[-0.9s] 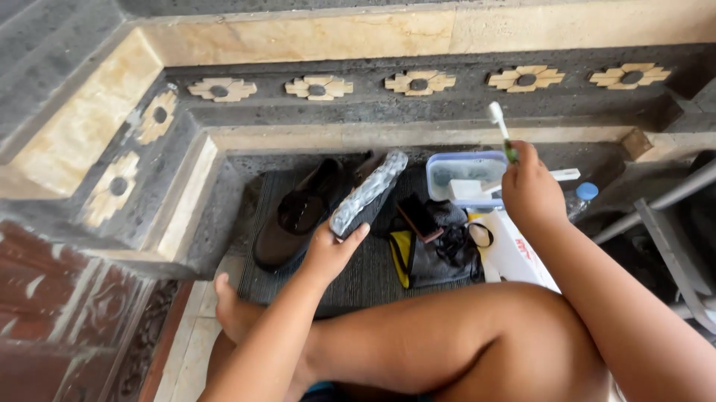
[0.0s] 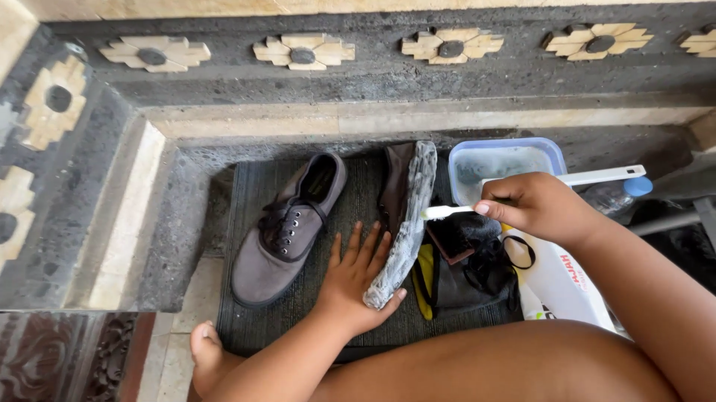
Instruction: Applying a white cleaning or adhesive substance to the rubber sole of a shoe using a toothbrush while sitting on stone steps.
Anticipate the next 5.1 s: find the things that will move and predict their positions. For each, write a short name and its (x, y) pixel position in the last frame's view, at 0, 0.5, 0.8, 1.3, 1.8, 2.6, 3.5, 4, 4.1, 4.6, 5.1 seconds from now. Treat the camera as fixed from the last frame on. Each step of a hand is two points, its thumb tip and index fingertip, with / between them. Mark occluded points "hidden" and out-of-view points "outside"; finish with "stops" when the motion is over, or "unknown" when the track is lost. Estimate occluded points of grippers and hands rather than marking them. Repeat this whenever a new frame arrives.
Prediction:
white and green toothbrush: (470, 209) (459, 210) (450, 218) (441, 223) (456, 198) (441, 224) (450, 192) (463, 182) (456, 181) (460, 168) (457, 165)
right hand: (477, 207)/(502, 218) (469, 209)/(484, 205) (459, 213)/(475, 212) (450, 224)/(454, 218) (469, 201)/(472, 202) (446, 225)/(450, 223) (460, 196)/(467, 199) (473, 190)/(481, 204) (468, 189)/(476, 197) (468, 177)/(481, 188) (467, 172)/(479, 180)

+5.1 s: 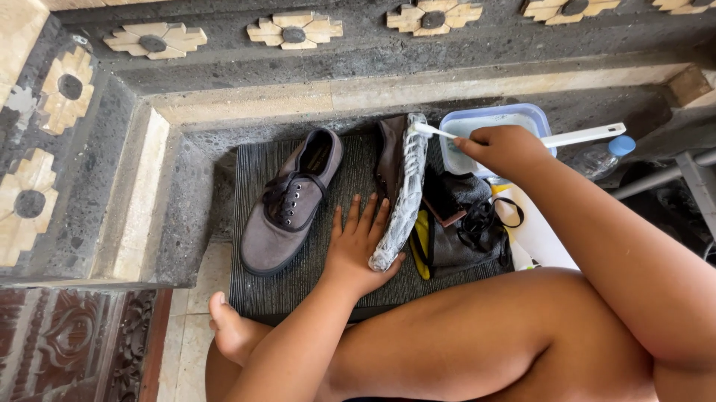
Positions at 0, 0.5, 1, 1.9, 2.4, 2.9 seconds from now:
white and green toothbrush: (450, 136) (447, 121) (451, 122) (448, 135) (445, 156) (449, 150)
right hand: (459, 142)/(471, 150) (453, 127)/(465, 134) (459, 130)/(469, 140) (455, 144)/(470, 158) (457, 160)/(469, 171) (455, 154)/(477, 169)

